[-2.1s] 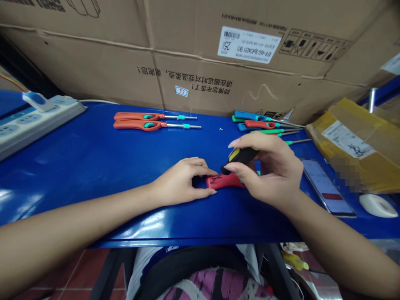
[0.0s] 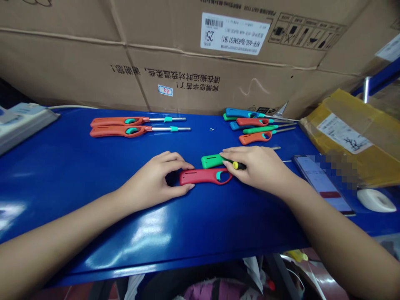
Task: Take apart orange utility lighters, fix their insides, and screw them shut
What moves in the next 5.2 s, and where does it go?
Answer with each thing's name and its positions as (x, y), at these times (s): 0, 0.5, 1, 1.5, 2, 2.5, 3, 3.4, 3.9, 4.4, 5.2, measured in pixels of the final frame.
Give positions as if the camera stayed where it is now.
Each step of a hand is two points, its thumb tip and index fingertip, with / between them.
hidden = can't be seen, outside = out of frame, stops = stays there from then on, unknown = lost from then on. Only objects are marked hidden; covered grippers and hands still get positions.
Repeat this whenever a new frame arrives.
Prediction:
black and yellow screwdriver: (235, 164) (265, 142) (256, 143) (266, 135) (263, 134) (259, 133) (267, 127) (300, 127) (320, 151) (302, 147) (262, 143)
dark red utility lighter: (211, 176) (215, 173) (229, 171) (253, 159) (257, 162) (260, 163) (262, 161) (273, 151) (289, 142) (267, 154) (267, 154)
green utility lighter: (217, 160) (229, 155) (234, 151) (257, 144) (260, 147) (262, 148) (265, 146) (273, 138) (284, 130) (263, 139) (263, 139)
orange utility lighter: (259, 137) (252, 135) (245, 140) (259, 132) (255, 136) (253, 138) (257, 136) (264, 130) (275, 123) (258, 133) (258, 133)
green utility lighter: (261, 129) (261, 129) (261, 129) (253, 132) (252, 133) (246, 132) (247, 131) (252, 129) (256, 128) (259, 127) (248, 130)
left hand: (193, 187)/(196, 172) (193, 180)/(200, 160) (216, 181)/(224, 155) (245, 167)/(249, 145) (252, 173)/(251, 150) (254, 173)/(252, 150) (256, 171)/(254, 149) (266, 160)/(259, 141) (274, 138)/(268, 124) (252, 123)/(250, 121) (237, 137)/(233, 133)
right hand: (227, 163)/(220, 158) (260, 140)/(252, 133) (246, 142)/(240, 141) (264, 137)/(254, 129) (255, 136)/(251, 129) (250, 133)/(246, 127) (260, 126)/(254, 119) (291, 125)/(290, 124) (299, 152)/(313, 158) (287, 148)/(300, 149) (253, 140)/(254, 129)

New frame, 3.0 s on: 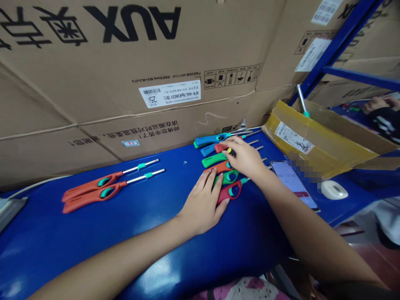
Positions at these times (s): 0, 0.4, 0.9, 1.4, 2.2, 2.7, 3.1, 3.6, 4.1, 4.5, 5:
black and yellow screwdriver: (231, 152) (258, 145) (281, 157) (266, 158) (231, 167) (231, 169) stops
dark red utility lighter: (231, 191) (239, 177) (246, 171) (232, 186) stops
green utility lighter: (229, 177) (236, 166) (239, 161) (224, 174) stops
orange utility lighter: (223, 167) (228, 157) (233, 151) (224, 162) stops
green utility lighter: (216, 159) (220, 153) (223, 151) (226, 149) (217, 156) (214, 156) (209, 156) stops
green utility lighter: hidden hidden hidden hidden hidden hidden (197, 142) (197, 142) (211, 139) stops
left hand: (229, 200)/(224, 176) (237, 184)/(228, 165) (237, 164)/(231, 150) (219, 148)/(217, 146) (209, 165)/(205, 161) (207, 169)/(208, 159) (198, 147)/(196, 138) (207, 152)/(205, 141) (198, 145)/(198, 141) (195, 151)/(198, 145) (199, 148)/(203, 146)
right hand: (225, 152)/(219, 146) (249, 145)/(250, 142) (266, 162)/(279, 163) (254, 163)/(266, 158) (222, 166)/(222, 153) (222, 168)/(220, 153) (222, 169)/(221, 153) (223, 170)/(224, 158) stops

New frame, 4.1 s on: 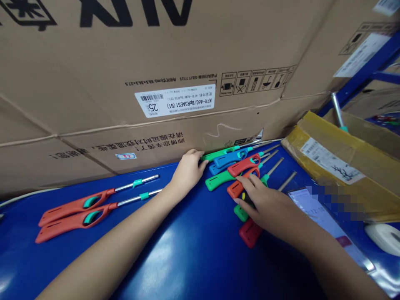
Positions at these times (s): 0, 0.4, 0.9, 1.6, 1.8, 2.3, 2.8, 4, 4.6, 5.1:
black and yellow screwdriver: (247, 198) (247, 199) (247, 199) (248, 200) (248, 200) (248, 200) (271, 210) (259, 203) (257, 203) (261, 182)
dark red utility lighter: (252, 232) (252, 232) (252, 232) (252, 232) (252, 232) (252, 232) (261, 229) (255, 227) stops
left hand: (206, 160)/(206, 154) (203, 166)/(205, 159) (207, 164)/(212, 161) (208, 167)/(208, 166) (212, 169)/(210, 163) (215, 176)/(208, 157) (213, 175)/(206, 157) (212, 173)/(205, 154) (225, 196)/(225, 186) (218, 187)/(220, 179)
right hand: (238, 197)/(236, 179) (238, 197)/(236, 179) (239, 198)/(236, 179) (239, 199)/(235, 179) (239, 198)/(235, 179) (239, 199)/(236, 181) (265, 232)/(258, 217) (242, 210)/(235, 184) (242, 211)/(241, 200) (248, 185)/(247, 168)

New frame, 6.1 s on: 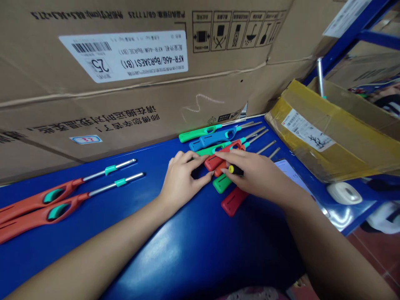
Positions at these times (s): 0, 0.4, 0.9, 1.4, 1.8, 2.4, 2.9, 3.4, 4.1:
black and yellow screwdriver: (236, 170) (241, 167) (245, 179) (246, 186) (242, 183) (240, 177) (236, 173) (235, 176) (235, 180)
dark red utility lighter: (236, 200) (236, 200) (236, 200) (237, 198) (230, 191) (232, 201) stops
green utility lighter: (214, 150) (214, 150) (206, 154) (207, 153) (205, 153) (207, 153) (200, 154) stops
left hand: (212, 172)/(212, 159) (207, 169)/(209, 157) (190, 167)/(189, 154) (193, 165)/(194, 153) (194, 163)/(194, 153) (199, 165)/(198, 155) (204, 163)/(198, 145) (195, 150)/(194, 140) (196, 152)/(196, 143)
right hand: (226, 171)/(214, 154) (233, 168)/(229, 159) (236, 186)/(235, 180) (242, 198)/(236, 193) (237, 191)/(234, 188) (229, 186)/(219, 160) (224, 178)/(222, 163) (224, 181)/(221, 168) (225, 183)/(219, 168)

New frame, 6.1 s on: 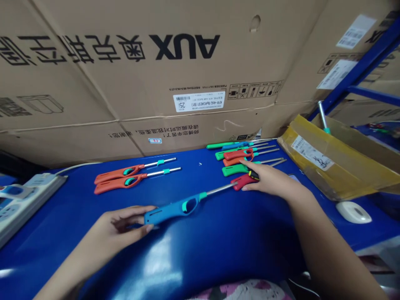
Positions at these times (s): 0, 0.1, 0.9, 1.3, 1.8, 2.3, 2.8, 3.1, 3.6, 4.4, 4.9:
black and yellow screwdriver: (253, 175) (254, 174) (230, 171) (216, 196) (216, 182) (221, 182) (221, 191) (219, 192) (218, 194) (219, 201) (219, 201)
blue utility lighter: (180, 208) (185, 217) (217, 225) (216, 228) (213, 232) (216, 234) stops
left hand: (153, 222)/(156, 207) (161, 232)/(166, 217) (195, 236)/(200, 223) (195, 240)/(201, 223) (195, 246)/(201, 226) (197, 252)/(202, 229) (190, 219)/(191, 206) (189, 219)/(189, 215) (189, 219)/(190, 218) (190, 220)/(190, 220) (191, 222)/(191, 222)
right hand: (244, 187)/(239, 161) (243, 186)/(239, 161) (216, 172)/(213, 168) (200, 203)/(201, 194) (207, 183)/(206, 181) (213, 180)/(211, 180) (227, 177)/(224, 184) (224, 178)/(221, 186) (223, 179)/(221, 187) (223, 186)/(223, 195) (222, 186)/(221, 195)

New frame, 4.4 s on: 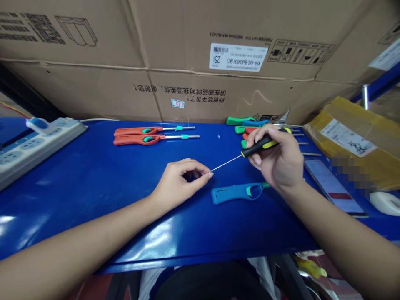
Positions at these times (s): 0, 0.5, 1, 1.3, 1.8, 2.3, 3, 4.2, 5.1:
black and yellow screwdriver: (256, 148) (254, 148) (254, 152) (251, 154) (250, 153) (257, 156) (250, 165) (250, 169) (242, 170)
left hand: (212, 175)/(211, 176) (213, 177)/(211, 178) (211, 179)/(212, 180) (209, 180)/(210, 182) (211, 181)/(210, 183) (223, 210)/(224, 180) (220, 207)/(223, 189) stops
right hand: (267, 127)/(261, 142) (264, 128)/(258, 142) (257, 135)/(252, 149) (248, 143)/(245, 149) (241, 155)/(248, 144) (257, 142)/(257, 139) (243, 154)/(246, 148) (240, 171)/(244, 152) (237, 183)/(247, 144)

